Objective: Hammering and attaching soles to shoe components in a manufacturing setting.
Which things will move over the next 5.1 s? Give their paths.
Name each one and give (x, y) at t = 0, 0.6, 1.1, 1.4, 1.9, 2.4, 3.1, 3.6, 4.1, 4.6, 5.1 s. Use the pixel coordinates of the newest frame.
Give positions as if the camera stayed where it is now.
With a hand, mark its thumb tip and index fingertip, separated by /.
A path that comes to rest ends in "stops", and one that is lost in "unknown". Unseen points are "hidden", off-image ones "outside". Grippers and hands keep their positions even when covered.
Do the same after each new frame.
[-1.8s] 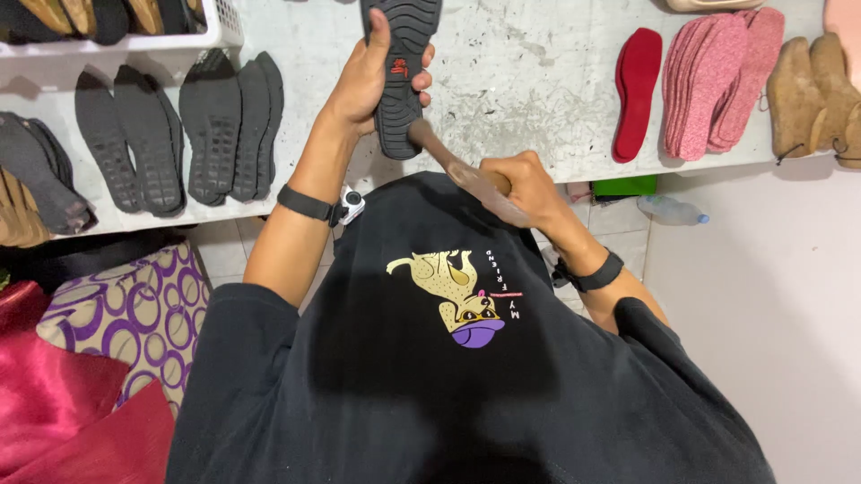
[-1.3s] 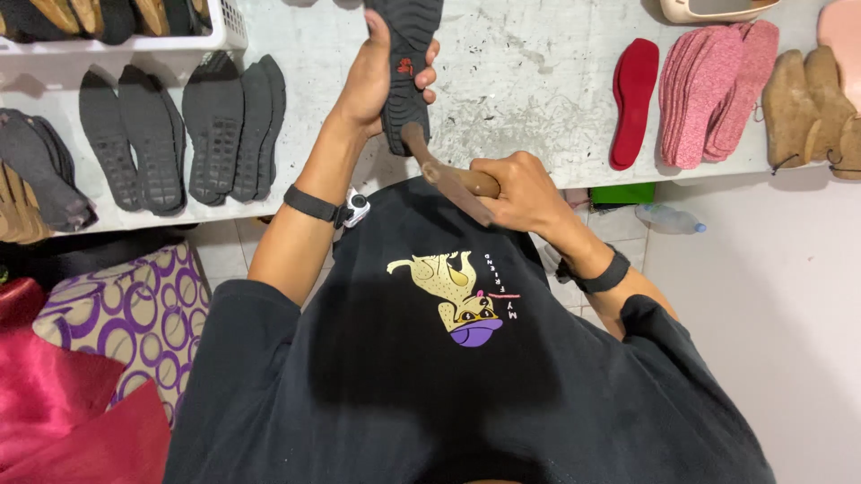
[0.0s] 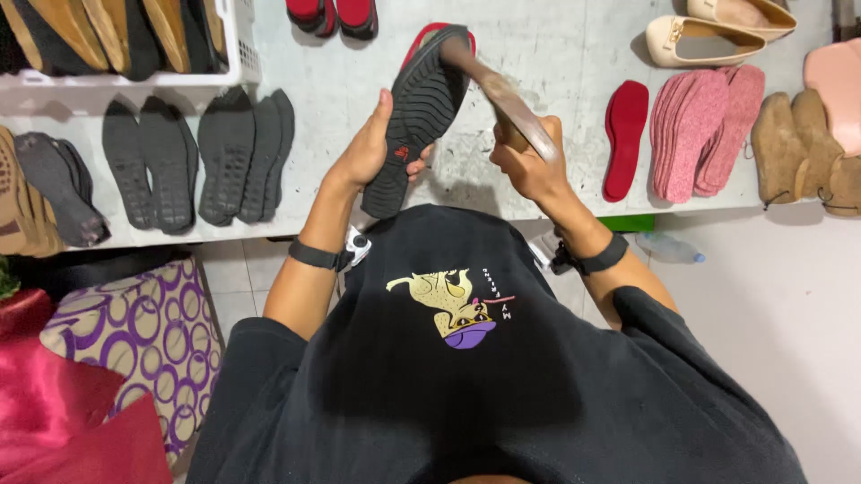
wooden-handled hammer: (509, 118) (500, 142) (464, 197) (445, 202) (441, 228) (440, 240) (458, 165) (489, 117) (492, 132) (453, 179) (441, 225)
black wavy-tread sole with red logo and red insole: (414, 124) (414, 133) (401, 135) (391, 131) (390, 106) (392, 115) (420, 124) (421, 130) (406, 140) (403, 116) (384, 101)
left hand: (381, 93)/(429, 141) (376, 100)/(428, 143) (366, 102)/(415, 143) (353, 114)/(405, 104) (345, 91)/(407, 119) (349, 87)/(410, 118) (383, 101)/(428, 152) (387, 106)/(430, 149) (374, 115)/(417, 152) (364, 94)/(416, 132) (338, 78)/(403, 104)
right hand: (495, 154)/(502, 151) (489, 172)/(494, 175) (461, 215)/(471, 213) (449, 219)/(468, 228) (452, 242)/(461, 236) (440, 243)/(456, 241) (460, 202)/(466, 196) (483, 169)/(489, 169) (487, 180)/(486, 181) (465, 212)/(466, 200) (452, 243)/(448, 233)

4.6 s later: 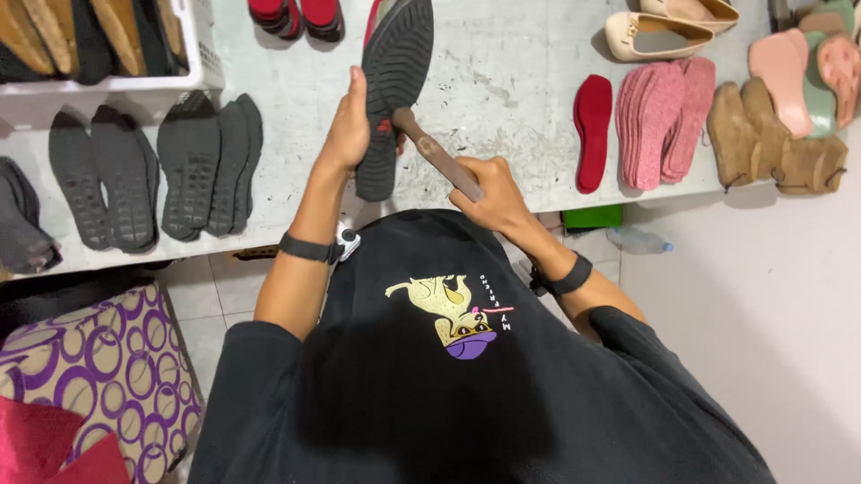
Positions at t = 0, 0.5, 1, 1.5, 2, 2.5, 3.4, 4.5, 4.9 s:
wooden-handled hammer: (444, 161) (432, 209) (432, 171) (459, 101) (491, 70) (460, 137) (425, 184) (420, 117) (429, 93)
black wavy-tread sole with red logo and red insole: (390, 94) (371, 77) (389, 95) (395, 107) (393, 107) (380, 102) (371, 68) (376, 110) (361, 119)
left hand: (350, 69)/(403, 112) (323, 50)/(390, 82) (345, 64)/(402, 102) (365, 78)/(406, 133) (364, 85)/(404, 133) (346, 77)/(397, 120) (328, 52)/(389, 81) (333, 85)/(392, 118) (325, 91)/(376, 131)
right hand: (457, 195)/(457, 183) (444, 227)/(440, 217) (445, 195)/(447, 185) (458, 147)/(467, 142) (478, 127)/(484, 122) (459, 184)/(461, 178) (440, 218)/(442, 211) (434, 154)/(442, 152) (428, 139)/(429, 134)

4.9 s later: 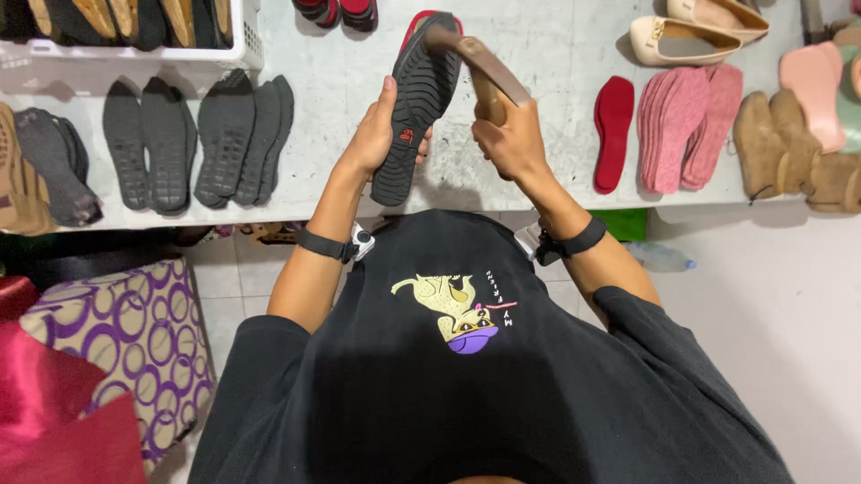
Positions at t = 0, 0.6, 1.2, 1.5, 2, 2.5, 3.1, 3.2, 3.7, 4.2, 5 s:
wooden-handled hammer: (484, 83) (485, 116) (457, 187) (454, 212) (451, 199) (483, 142) (546, 80) (559, 74) (495, 151) (428, 207) (370, 205)
black wavy-tread sole with red logo and red insole: (416, 108) (397, 124) (416, 123) (417, 113) (419, 95) (439, 118) (444, 112) (448, 104) (432, 114) (377, 135) (366, 141)
left hand: (385, 79)/(428, 121) (367, 88)/(412, 130) (386, 86)/(429, 114) (392, 77)/(434, 107) (392, 66)/(435, 91) (414, 82)/(453, 123) (422, 70)/(456, 114) (422, 68)/(457, 111) (399, 93)/(442, 123) (342, 107)/(396, 131) (331, 103)/(379, 146)
right hand: (480, 129)/(480, 125) (471, 153)/(473, 152) (469, 202)/(467, 188) (471, 223)/(477, 218) (469, 219)/(470, 209) (495, 166)/(498, 161) (534, 112)/(535, 111) (540, 123)/(541, 121) (504, 184)/(503, 166) (449, 222)/(454, 215) (398, 238)/(403, 222)

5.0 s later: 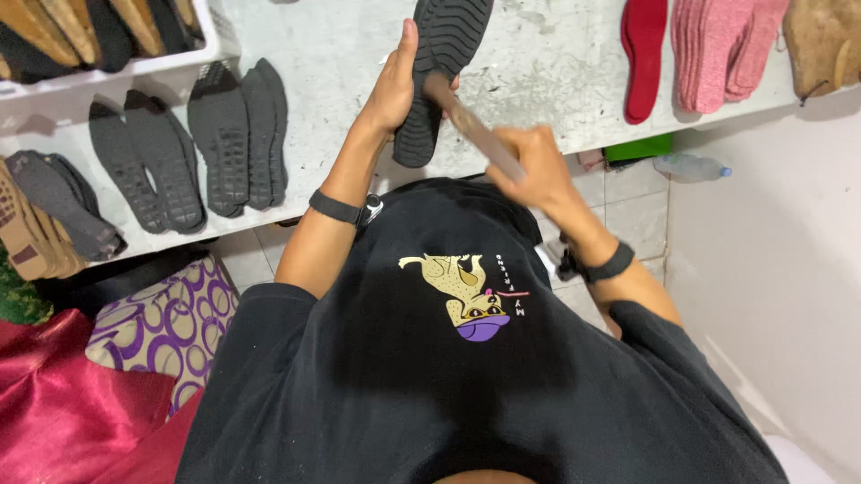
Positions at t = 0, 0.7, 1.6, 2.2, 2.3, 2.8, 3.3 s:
wooden-handled hammer: (478, 132) (556, 11) (540, 31) (514, 35) (518, 32) outside outside
black wavy-tread sole with red logo and red insole: (437, 65) (466, 57) (451, 46) (453, 56) (456, 55) outside outside
left hand: (397, 26)/(448, 68) (421, 29)/(465, 63) (392, 38)/(459, 55) (396, 49)/(471, 47) (397, 49)/(472, 46) outside outside
right hand: (491, 167)/(493, 148) (549, 46)/(553, 37) (547, 58)/(551, 43) (523, 63)/(534, 46) (524, 61)/(535, 42) (516, 94)/(532, 22) (519, 85)/(510, 26)

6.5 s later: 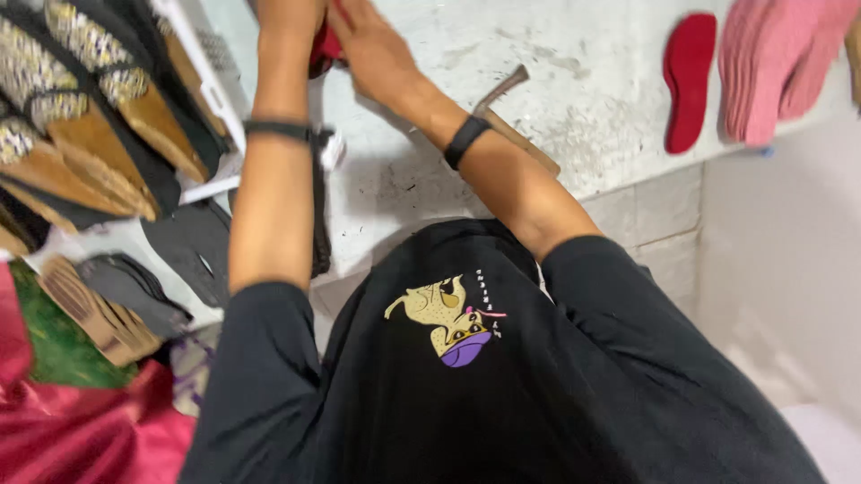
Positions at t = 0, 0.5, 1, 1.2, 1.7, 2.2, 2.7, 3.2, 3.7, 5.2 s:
wooden-handled hammer: (500, 126) (631, 137) (710, 165) (724, 168) (687, 183) (679, 180) (679, 180) (634, 160) (628, 151) (591, 128)
black wavy-tread sole with red logo and red insole: (327, 38) (395, 15) (395, 15) (395, 15) (395, 15) hidden hidden hidden hidden hidden
red insole with glued underside: (687, 81) (687, 81) (817, 119) (812, 109) (772, 111) (597, 173) (562, 150) (542, 149) (527, 138) (561, 108)
right hand: (355, 57)/(327, 1) (566, 135)/(563, 112) (715, 168)/(733, 142) (707, 162)/(728, 139) (703, 175)/(730, 149) (608, 215)/(584, 178) (575, 192)/(569, 169) (609, 175)/(597, 162) (615, 170)/(597, 155) (400, 295)/(379, 299)

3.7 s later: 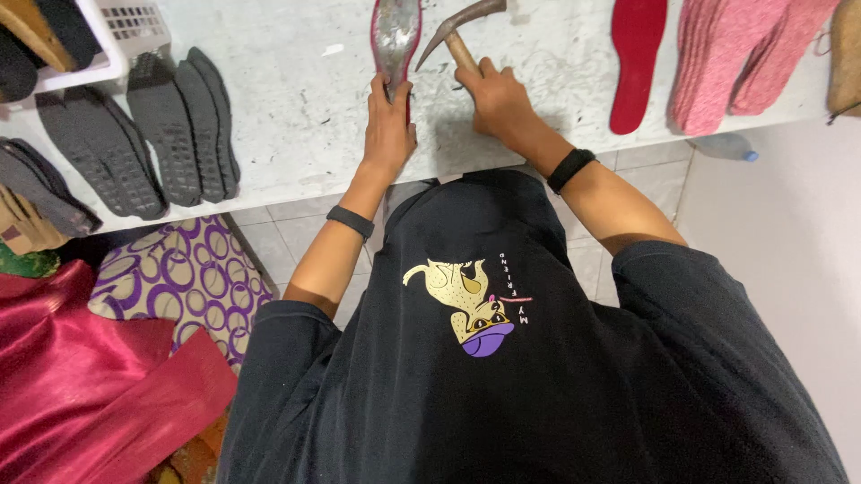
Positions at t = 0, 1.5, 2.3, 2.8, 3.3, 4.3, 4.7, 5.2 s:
red insole with glued underside: (396, 47) (454, 33) (454, 33) (454, 33) (454, 33) (454, 33) (454, 33) (459, 55)
black pointed sole with grid tread: (116, 152) hidden hidden (12, 285) (54, 259) (316, 121) (557, 83) (549, 80)
left hand: (408, 130)/(408, 85) (212, 221)/(170, 211) (171, 221)/(123, 218) (156, 220)/(142, 214) (166, 219)/(162, 208) (371, 153)/(331, 100) (489, 137)/(486, 90) (457, 99)/(454, 52)
right hand: (481, 102)/(461, 78) (222, 199)/(191, 197) (179, 211)/(139, 202) (147, 207)/(145, 187) (150, 205)/(169, 184) (372, 113)/(364, 84) (531, 94)/(529, 66) (522, 86)/(519, 61)

